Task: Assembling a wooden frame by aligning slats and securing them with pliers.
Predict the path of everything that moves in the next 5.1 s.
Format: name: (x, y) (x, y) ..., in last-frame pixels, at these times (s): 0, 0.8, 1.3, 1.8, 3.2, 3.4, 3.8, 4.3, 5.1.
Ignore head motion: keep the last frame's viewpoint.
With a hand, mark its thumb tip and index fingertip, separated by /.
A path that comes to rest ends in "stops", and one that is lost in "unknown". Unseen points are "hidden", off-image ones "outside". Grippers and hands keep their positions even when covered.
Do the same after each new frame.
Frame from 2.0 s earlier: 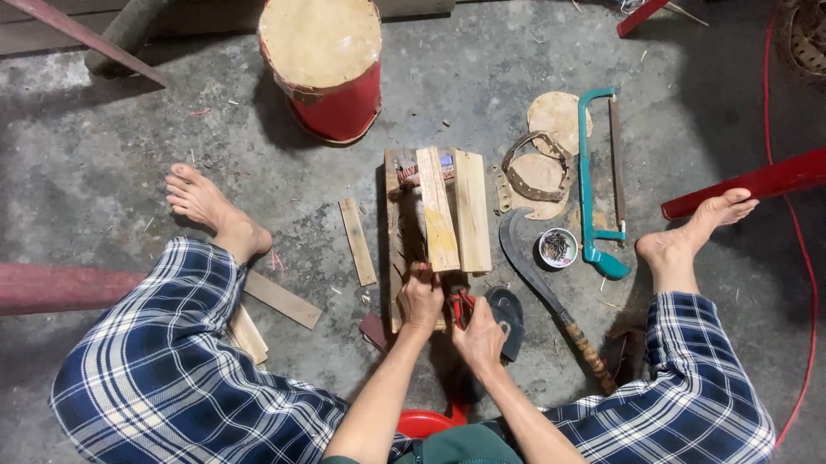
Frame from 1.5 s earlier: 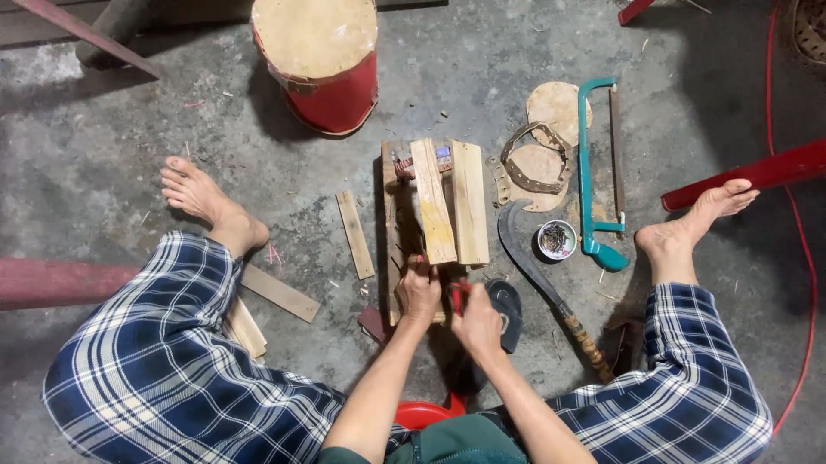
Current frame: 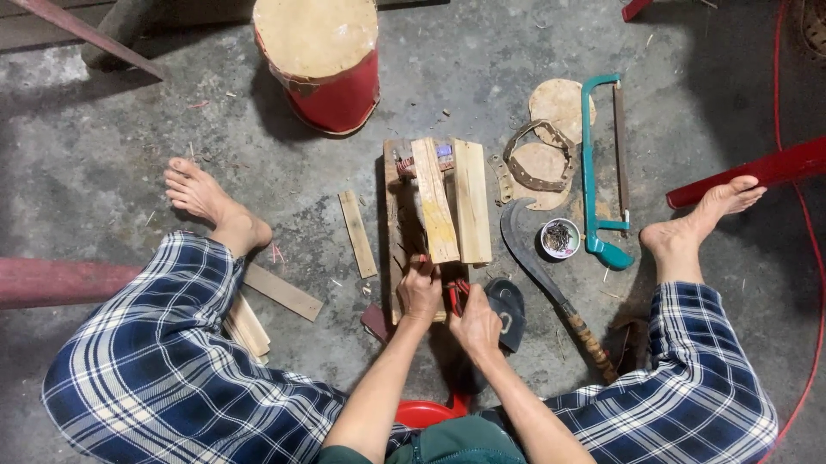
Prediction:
red-handled pliers: (457, 293) (458, 289) (459, 289) (460, 284) (486, 301) (506, 297) (503, 293) (522, 301) (522, 301)
right hand: (457, 305)/(466, 299) (460, 302)/(469, 295) (459, 297)/(474, 294) (460, 290)/(475, 288) (480, 324)/(492, 312) (496, 326)/(511, 317) (494, 306)/(508, 286) (467, 290)/(469, 293) (461, 287)/(464, 287)

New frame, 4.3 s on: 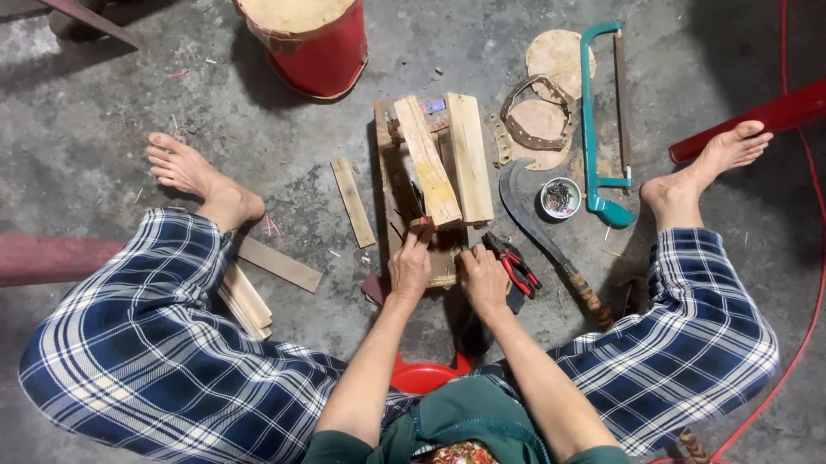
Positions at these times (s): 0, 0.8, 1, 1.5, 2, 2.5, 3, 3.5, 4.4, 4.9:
left hand: (422, 250)/(434, 227) (420, 249)/(433, 228) (421, 249)/(433, 226) (421, 249)/(434, 227) (422, 249)/(433, 225) (421, 248)/(433, 226) (421, 247)/(432, 225) (422, 249)/(434, 228) (430, 228)/(422, 224) (417, 237)/(416, 222)
right hand: (461, 260)/(463, 262) (455, 257)/(458, 256) (459, 257)/(460, 257) (471, 259)/(459, 250) (462, 261)/(461, 254) (468, 275)/(460, 268) (462, 269)/(471, 262) (462, 244)/(492, 216) (468, 219)/(474, 219) (476, 239)/(482, 218)

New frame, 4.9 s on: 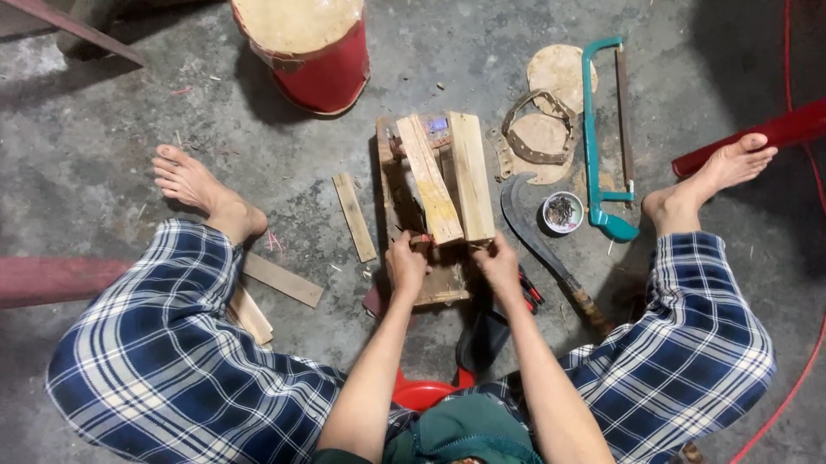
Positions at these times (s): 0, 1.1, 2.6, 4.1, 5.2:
left hand: (418, 252)/(417, 237) (422, 235)/(422, 237) (419, 237)/(418, 237) (417, 241)/(424, 239) (425, 239)/(428, 241)
right hand: (476, 254)/(482, 232) (454, 333)/(456, 311) (480, 321)/(481, 318) (548, 231)/(549, 227) (464, 265)/(463, 260)

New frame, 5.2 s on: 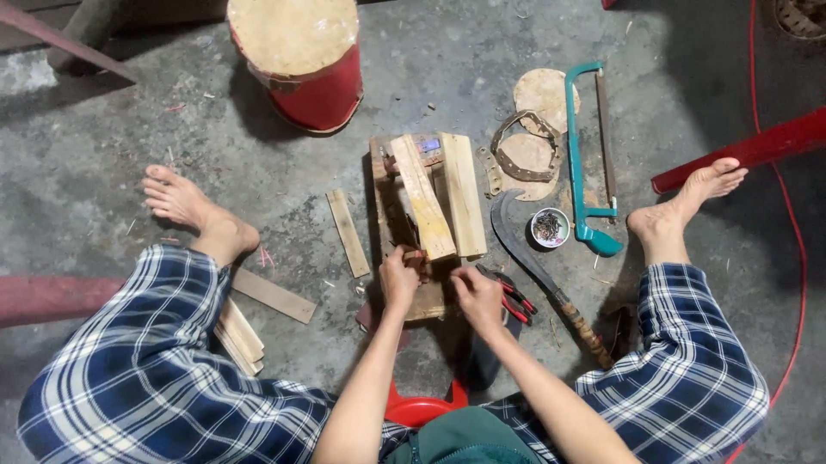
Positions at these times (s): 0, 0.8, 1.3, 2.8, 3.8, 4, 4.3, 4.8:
red-handled pliers: (511, 296) (511, 296) (511, 296) (511, 296) (511, 296) (511, 296) (511, 296) (498, 286)
left hand: (415, 254)/(417, 255) (414, 258)/(416, 260) (415, 260)/(419, 260) (428, 272)/(422, 264) (430, 271)/(425, 265) (428, 271)/(420, 264) (427, 268)/(420, 271) (432, 261)/(422, 254)
right hand: (454, 280)/(453, 276) (445, 269)/(450, 278) (438, 272)/(442, 279) (437, 277)/(442, 283) (439, 278)/(441, 271) (435, 279)/(437, 264) (435, 277)/(436, 275) (493, 310)/(513, 272)

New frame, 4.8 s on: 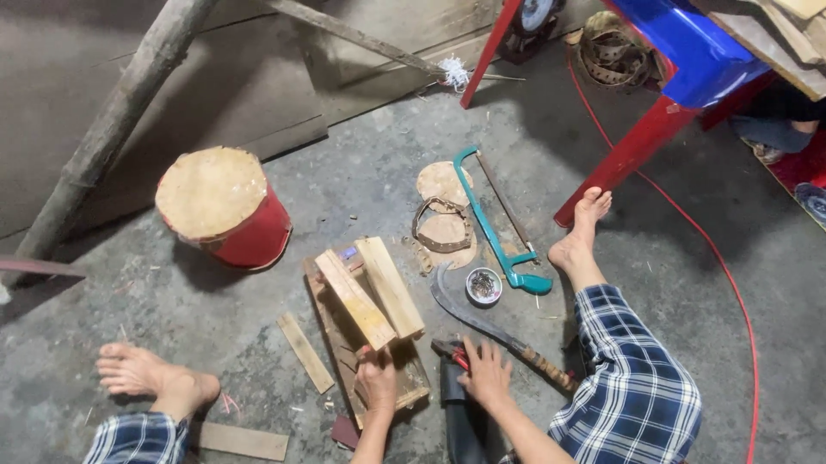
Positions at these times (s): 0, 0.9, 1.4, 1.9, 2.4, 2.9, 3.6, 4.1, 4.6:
red-handled pliers: (457, 354) (453, 355) (410, 362) (406, 364) (404, 356) (402, 362) (401, 365) (403, 364) (404, 358)
right hand: (461, 380)/(467, 336) (464, 377)/(472, 354) (411, 378)/(424, 366) (408, 374)/(416, 363) (400, 363)/(412, 354) (398, 369)/(413, 362) (401, 375)/(412, 367) (402, 369)/(416, 363) (404, 365)/(417, 357)

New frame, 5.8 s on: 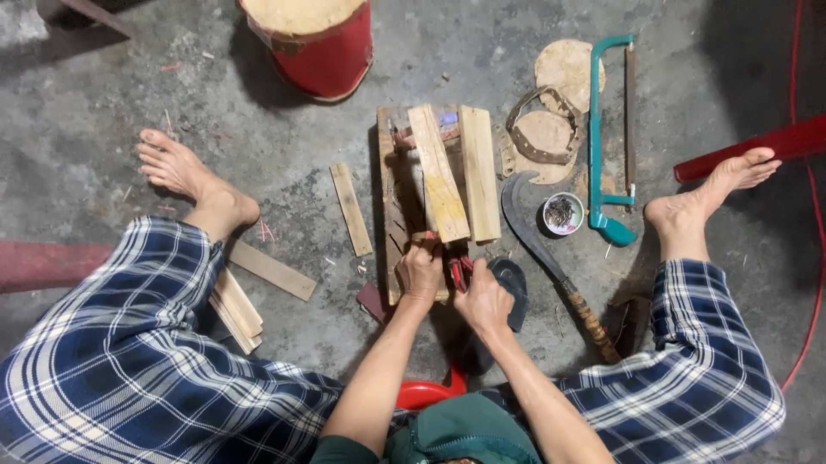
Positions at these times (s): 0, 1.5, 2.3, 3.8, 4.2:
red-handled pliers: (460, 269) (465, 267) (462, 273) (468, 285) (468, 284)
left hand: (436, 248)/(434, 246) (432, 256)/(430, 255) (427, 259)/(428, 257) (436, 255)/(430, 256) (439, 262)/(433, 264)
right hand: (458, 279)/(474, 276) (459, 285)/(476, 274) (453, 294)/(472, 282) (456, 308)/(475, 295) (455, 306)/(474, 295)

